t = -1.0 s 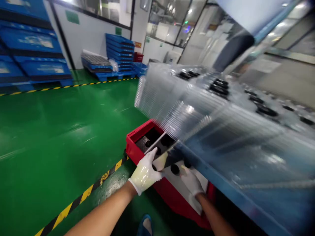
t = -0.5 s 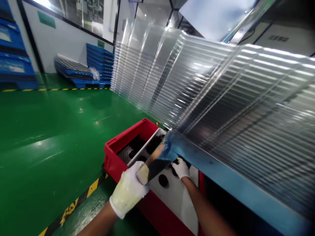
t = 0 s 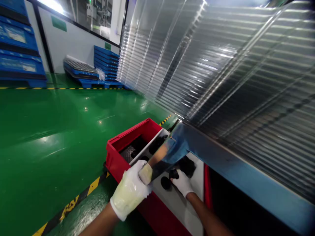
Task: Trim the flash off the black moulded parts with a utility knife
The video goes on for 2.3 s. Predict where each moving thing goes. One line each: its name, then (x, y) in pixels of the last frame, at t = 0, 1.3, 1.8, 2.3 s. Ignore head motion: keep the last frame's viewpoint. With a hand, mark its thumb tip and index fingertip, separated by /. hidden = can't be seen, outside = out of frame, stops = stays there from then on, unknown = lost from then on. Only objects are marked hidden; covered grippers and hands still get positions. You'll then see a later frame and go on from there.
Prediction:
stack of black round moulded parts: (174, 174) (175, 179) (169, 178) (173, 184)
left hand: (148, 183)/(148, 170) (147, 184)/(148, 173) (146, 185)/(147, 174) (141, 184)/(137, 166)
right hand: (172, 176)/(174, 173) (175, 182)/(173, 174) (170, 182)/(168, 172) (174, 192)/(171, 175)

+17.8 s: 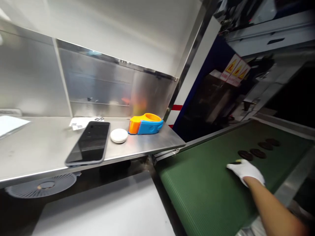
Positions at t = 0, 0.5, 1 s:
bunch of black moulded discs: (238, 162) outside (106, 198)
right hand: (226, 162)/(234, 161) outside/(114, 211) (117, 186)/(110, 184)

